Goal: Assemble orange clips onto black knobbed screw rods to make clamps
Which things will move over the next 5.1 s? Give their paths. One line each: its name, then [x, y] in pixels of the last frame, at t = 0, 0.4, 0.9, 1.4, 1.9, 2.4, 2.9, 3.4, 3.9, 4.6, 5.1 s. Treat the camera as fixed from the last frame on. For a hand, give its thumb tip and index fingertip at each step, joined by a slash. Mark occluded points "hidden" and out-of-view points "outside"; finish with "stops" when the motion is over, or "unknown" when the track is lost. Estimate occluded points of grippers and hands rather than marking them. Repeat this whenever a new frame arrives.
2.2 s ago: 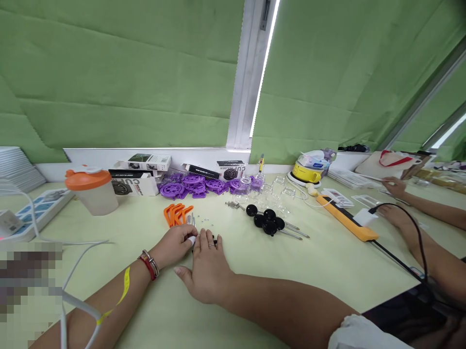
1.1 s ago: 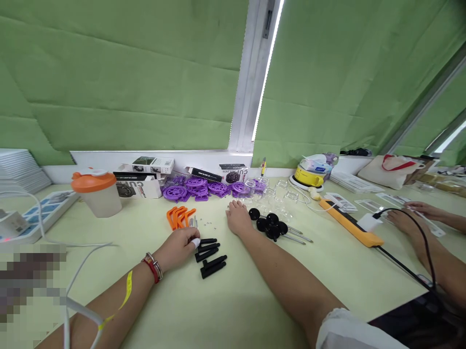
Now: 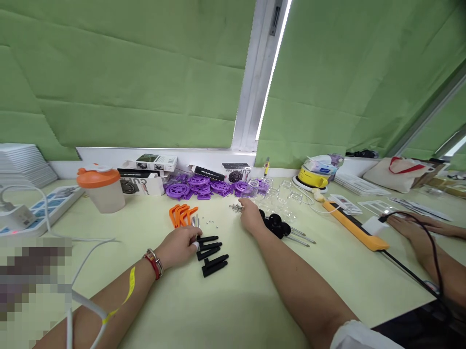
black L-shaped plastic piece: [208, 238] [207, 236] [207, 238] [203, 236] [203, 230] [202, 222] [202, 225] [204, 228] [201, 224] stops
left hand: [193, 245]/[201, 244] [194, 245]/[199, 245] [195, 246]/[199, 245] [197, 246]/[196, 246] [200, 231]/[195, 237] [204, 227]/[205, 225] [210, 235]/[206, 227] [211, 236]/[209, 227] [208, 231]/[203, 227] [206, 232]/[204, 225] [206, 229]/[205, 229]
right hand: [247, 211]/[239, 199] [240, 212]/[234, 212] [233, 211]/[232, 217] [227, 212]/[224, 215] [205, 236]/[202, 241] [206, 229]/[201, 234] [210, 221]/[205, 222] [208, 223]/[203, 225] [248, 213]/[242, 210] [251, 212]/[245, 208] [225, 211]/[221, 200]

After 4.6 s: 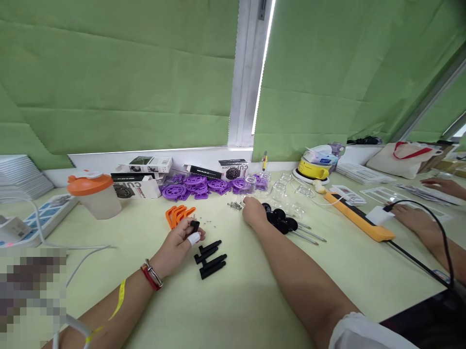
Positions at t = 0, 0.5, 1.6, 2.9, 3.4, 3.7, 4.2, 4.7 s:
black L-shaped plastic piece: [194, 226] [188, 229] hidden [176, 258] [180, 261] [177, 269] stops
black L-shaped plastic piece: [215, 260] [215, 260] [215, 260] [215, 260] [215, 260] [208, 265] [206, 262] [202, 235]
right hand: [250, 210]/[244, 205] [221, 210]/[217, 199] [202, 230]/[200, 220] [215, 218]/[210, 215] [220, 220]/[220, 218] [217, 278]/[215, 270] [214, 275]/[216, 271] [207, 232]/[204, 234]

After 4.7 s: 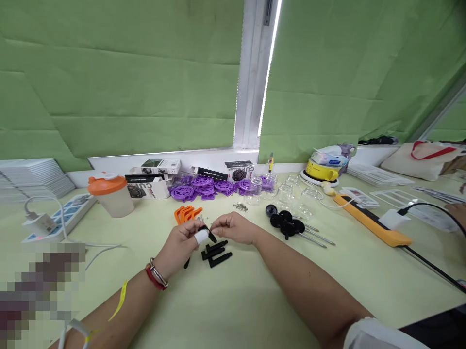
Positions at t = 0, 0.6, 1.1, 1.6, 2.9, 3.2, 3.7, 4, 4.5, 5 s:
black L-shaped plastic piece: [209, 234] [193, 222] [204, 228] stops
left hand: [208, 232]/[208, 230] [199, 224]/[198, 220] [206, 233]/[208, 229] stops
right hand: [213, 231]/[211, 233] [222, 223]/[217, 224] [224, 223]/[221, 227] [211, 222]/[207, 224] [249, 210]/[243, 206] [250, 211]/[244, 209] [242, 215]/[240, 212] [243, 216]/[240, 216] [241, 223]/[238, 224] [239, 222]/[236, 223]

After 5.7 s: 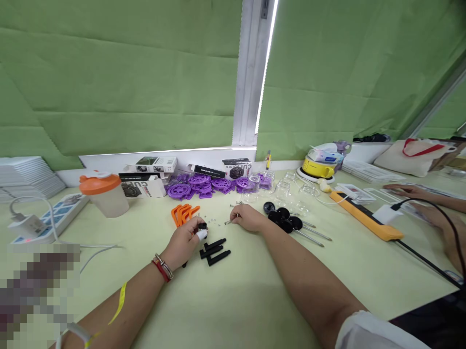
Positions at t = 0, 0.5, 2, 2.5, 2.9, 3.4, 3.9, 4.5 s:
black L-shaped plastic piece: [202, 226] [202, 226] hidden [203, 226] [203, 227] [179, 226] [178, 244] [178, 245]
small metal spring: [227, 222] [225, 207] [208, 220] [209, 221] [209, 222] hidden hidden hidden
right hand: [235, 221]/[231, 222] [229, 211]/[225, 210] [209, 224]/[200, 216] [210, 224]/[199, 220] [210, 224]/[199, 222] [213, 234]/[210, 235] [215, 242]/[211, 247] [213, 242]/[208, 245]

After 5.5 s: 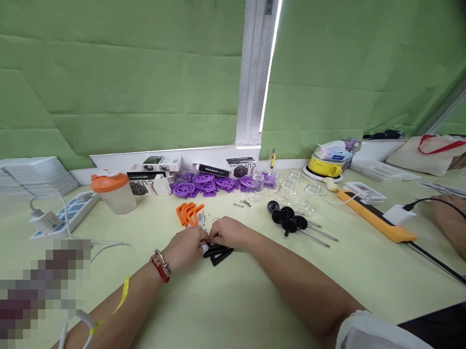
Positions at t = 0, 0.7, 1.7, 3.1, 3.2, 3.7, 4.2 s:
black L-shaped plastic piece: [215, 246] [220, 243] [213, 244] [216, 232] stops
left hand: [201, 247]/[209, 247] [203, 249]/[213, 253] [195, 245]/[213, 247] [207, 232]/[213, 236] [207, 232]/[214, 236] [206, 233]/[214, 232] [205, 235]/[215, 230]
right hand: [215, 240]/[211, 243] [232, 204]/[232, 205] [223, 242]/[219, 245] [215, 226]/[215, 227] [215, 226]/[215, 227] [245, 206]/[239, 206] [239, 204]/[234, 199]

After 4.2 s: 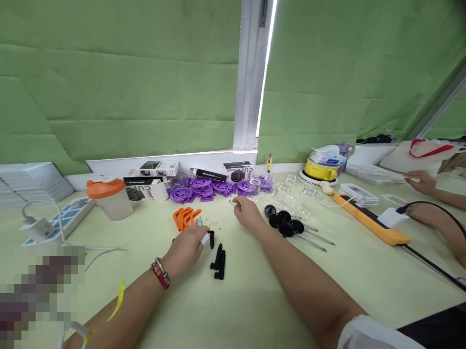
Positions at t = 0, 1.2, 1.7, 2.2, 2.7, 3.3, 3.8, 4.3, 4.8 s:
black L-shaped plastic piece: [212, 238] [212, 238] [212, 238] [212, 239] [190, 245] [164, 252] hidden hidden hidden
right hand: [237, 208]/[231, 203] [214, 231]/[212, 222] [214, 234]/[212, 232] [214, 238]/[213, 239] [235, 204]/[232, 201] [194, 275]/[188, 268] [187, 275]/[180, 258] [203, 244]/[198, 246] [222, 254]/[214, 256]

